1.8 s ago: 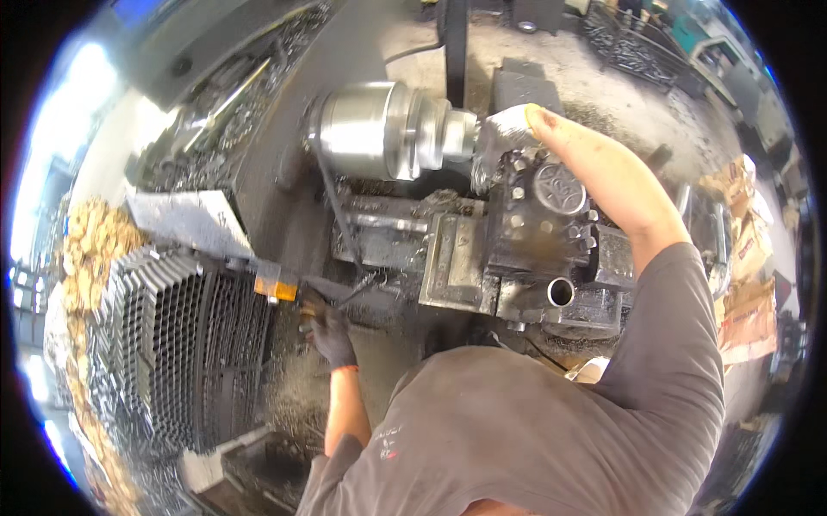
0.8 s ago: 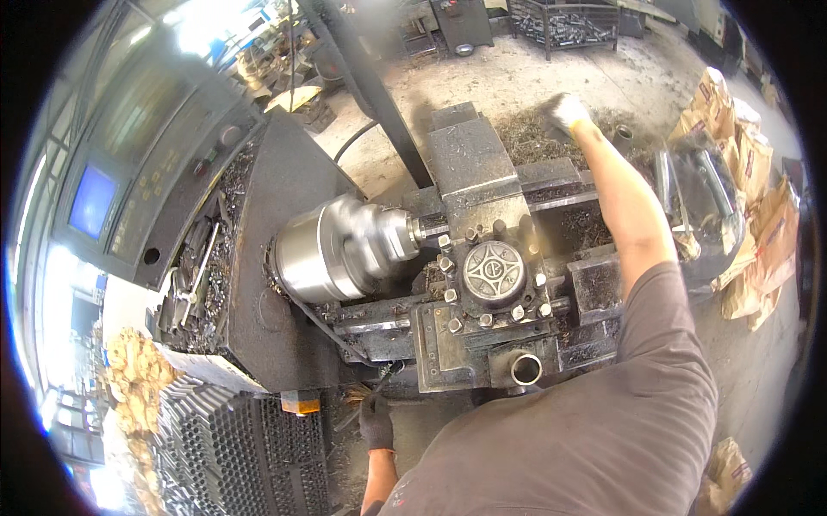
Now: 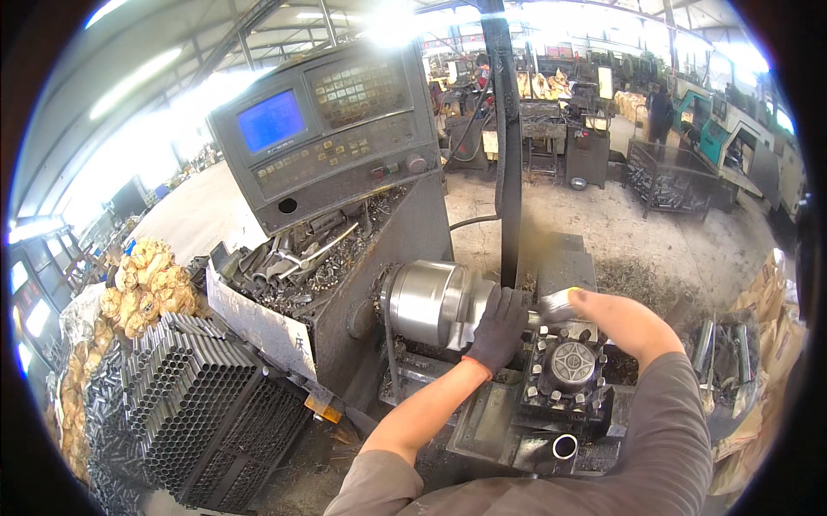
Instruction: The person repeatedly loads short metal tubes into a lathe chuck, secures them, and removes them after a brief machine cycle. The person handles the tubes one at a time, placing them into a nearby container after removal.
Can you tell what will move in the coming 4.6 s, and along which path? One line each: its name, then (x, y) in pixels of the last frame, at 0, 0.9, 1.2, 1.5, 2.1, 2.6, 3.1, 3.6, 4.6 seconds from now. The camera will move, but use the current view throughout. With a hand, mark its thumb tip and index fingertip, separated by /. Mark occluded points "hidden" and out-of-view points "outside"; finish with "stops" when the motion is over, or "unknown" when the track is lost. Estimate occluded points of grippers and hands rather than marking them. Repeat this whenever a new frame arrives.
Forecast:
short metal tube: (553, 449) (553, 449) (553, 447) (545, 409) (536, 325) (514, 307) (516, 311) (516, 311) hidden
left hand: (520, 331)/(523, 304) (498, 324)/(512, 292) (493, 348)/(498, 317) (411, 433)/(410, 426) (301, 416)/(317, 417) (313, 417)/(322, 421) (381, 250)/(360, 219) (436, 361)/(429, 351) outside
right hand: (540, 330)/(551, 323) (645, 500)/(650, 496) (559, 462)/(574, 428) (571, 422)/(568, 394) (568, 342)/(566, 337) (521, 320)/(515, 276) (613, 406)/(604, 386) (531, 466)/(521, 450) (195, 446)/(191, 423)

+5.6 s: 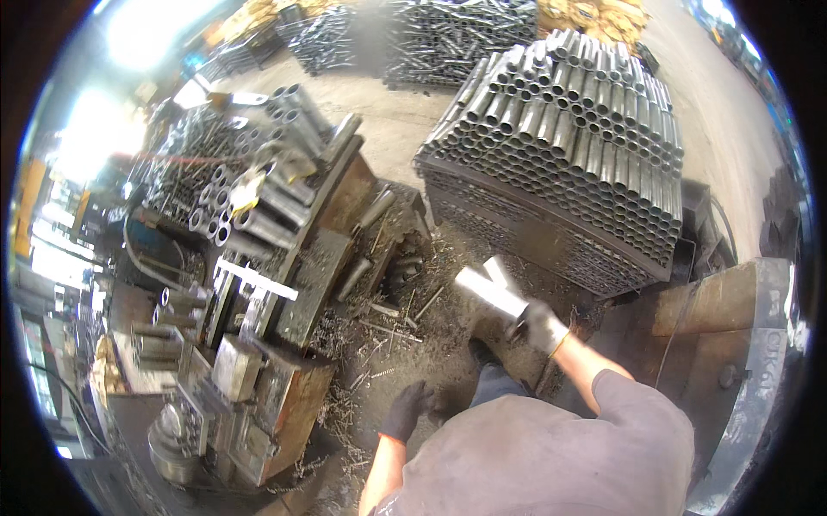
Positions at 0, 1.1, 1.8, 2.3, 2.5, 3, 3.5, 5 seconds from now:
short metal tube: (488, 292) (211, 467) (211, 462) (211, 462) (211, 462) (211, 462) (211, 462) (172, 385)
short metal tube: (501, 277) (252, 431) (223, 455) stops
short metal tube: hidden (173, 414) (173, 414) (173, 414) (173, 414) (173, 407) (179, 389) hidden
left hand: (418, 388)/(424, 383) (231, 446)/(227, 445) (269, 514)/(274, 508) outside outside (254, 490)/(251, 489) (184, 408)/(167, 401) (171, 444)/(161, 443)
right hand: (515, 308)/(507, 312) (259, 446)/(246, 429) (187, 416)/(183, 413) (123, 376)/(122, 366) (138, 394)/(134, 385) (187, 407)/(188, 395) (200, 394)/(200, 396) (177, 372)/(169, 360)

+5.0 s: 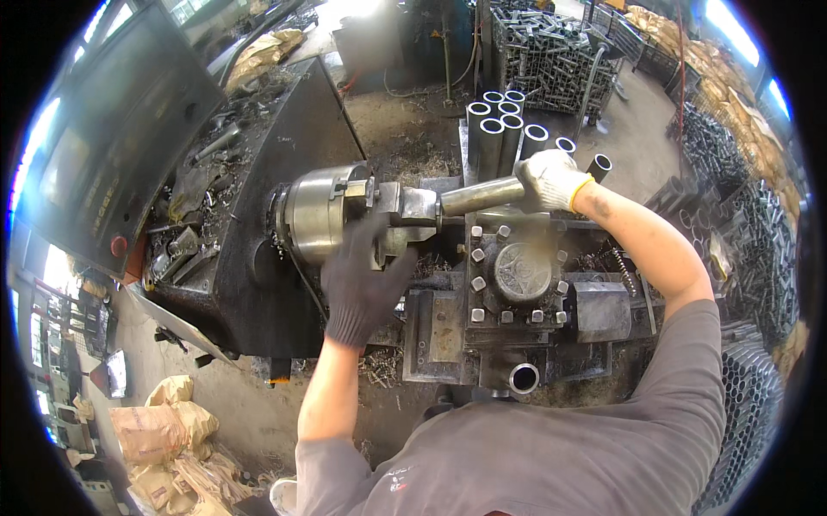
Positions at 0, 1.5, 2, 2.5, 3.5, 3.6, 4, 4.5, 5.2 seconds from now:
short metal tube: (483, 195) (442, 211) (442, 211) (442, 211) hidden hidden hidden hidden hidden
short metal tube: hidden hidden (607, 159) (547, 461) outside outside outside outside outside
left hand: (412, 244)/(385, 213) (263, 382)/(277, 384) (164, 222)/(141, 209) (335, 357)/(322, 343) outside outside outside outside outside
right hand: (516, 203)/(521, 182) (511, 228)/(515, 210) (589, 165)/(591, 162) (529, 472)/(514, 448) outside outside outside outside unknown

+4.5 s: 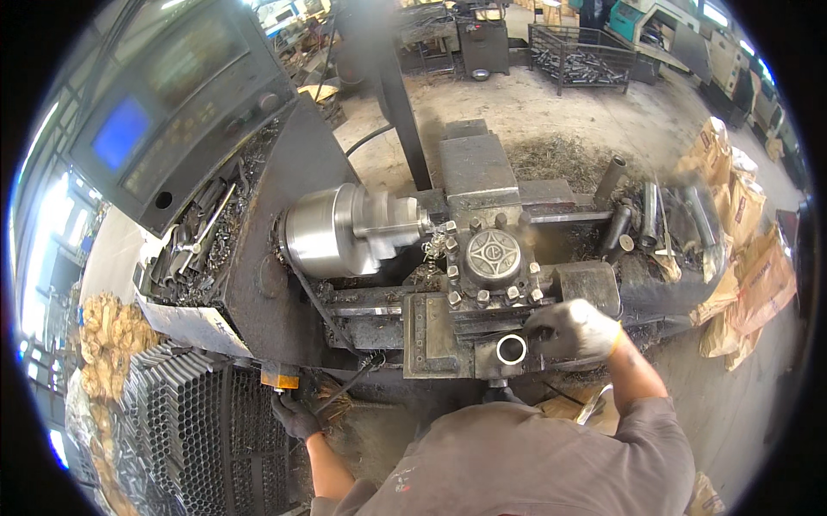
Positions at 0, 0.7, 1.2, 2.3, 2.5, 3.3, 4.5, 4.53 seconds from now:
short metal tube: (425, 221) (425, 221) (425, 221) (636, 240) (641, 370) hidden hidden hidden
short metal tube: (503, 353) (503, 353) (503, 353) (503, 353) (503, 353) (454, 194) (404, 222) (404, 222)
left hand: (283, 396)/(274, 396) (308, 402)/(309, 403) (398, 450)/(393, 442) (434, 226)/(422, 200) (432, 230)/(421, 201) (350, 380)/(350, 376) (269, 345)/(251, 336) (265, 322)/(247, 312)
right hand: (536, 347)/(529, 327) (428, 238)/(426, 234) (472, 192)/(471, 188) (622, 280)/(632, 261) (631, 379)/(636, 386) (505, 200)/(494, 185) (508, 260)/(495, 241) (516, 271)/(502, 252)

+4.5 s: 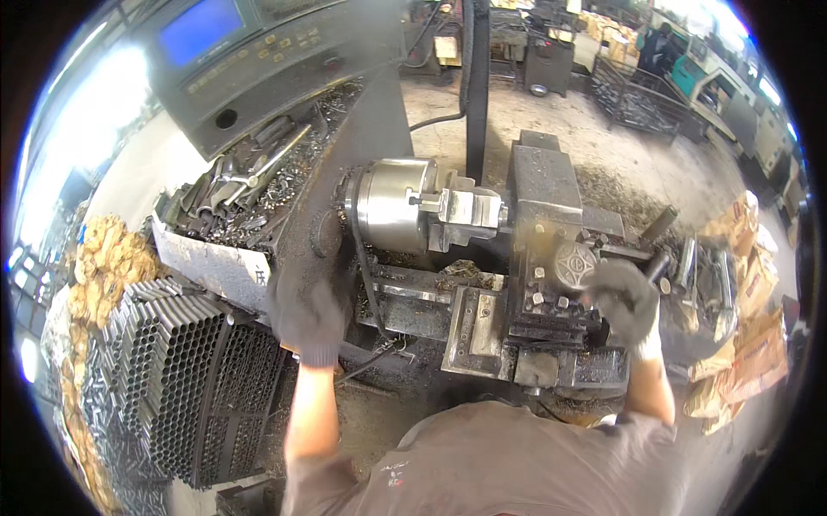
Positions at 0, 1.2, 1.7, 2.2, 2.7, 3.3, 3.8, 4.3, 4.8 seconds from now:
short metal tube: hidden hidden hidden hidden (160, 421) outside hidden hidden hidden
left hand: (314, 282)/(295, 266) outside (403, 513)/(405, 512) outside outside outside outside outside outside
right hand: (596, 286)/(588, 266) (352, 463)/(343, 457) (219, 447)/(210, 431) (171, 412)/(173, 408) (173, 412)/(178, 415) outside outside outside unknown

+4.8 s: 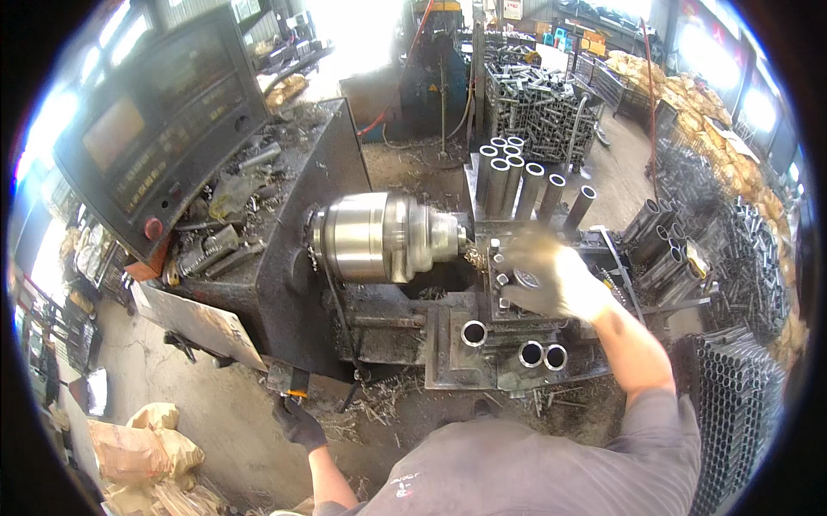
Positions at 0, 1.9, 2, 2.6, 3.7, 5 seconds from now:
short metal tube: (461, 236) (505, 235) (507, 236) hidden hidden (570, 197)
short metal tube: (470, 338) (470, 338) (470, 338) (448, 312) (483, 243) (456, 227)
left hand: (286, 401)/(280, 398) (466, 244)/(454, 224) (466, 245)/(455, 224) (474, 326)/(460, 316) (272, 410)/(291, 413) (206, 264)/(187, 246)
right hand: (517, 289)/(513, 271) (527, 251)/(513, 243) (535, 254)/(524, 240) (486, 239)/(461, 218) (511, 253)/(510, 246) (562, 210)/(568, 200)

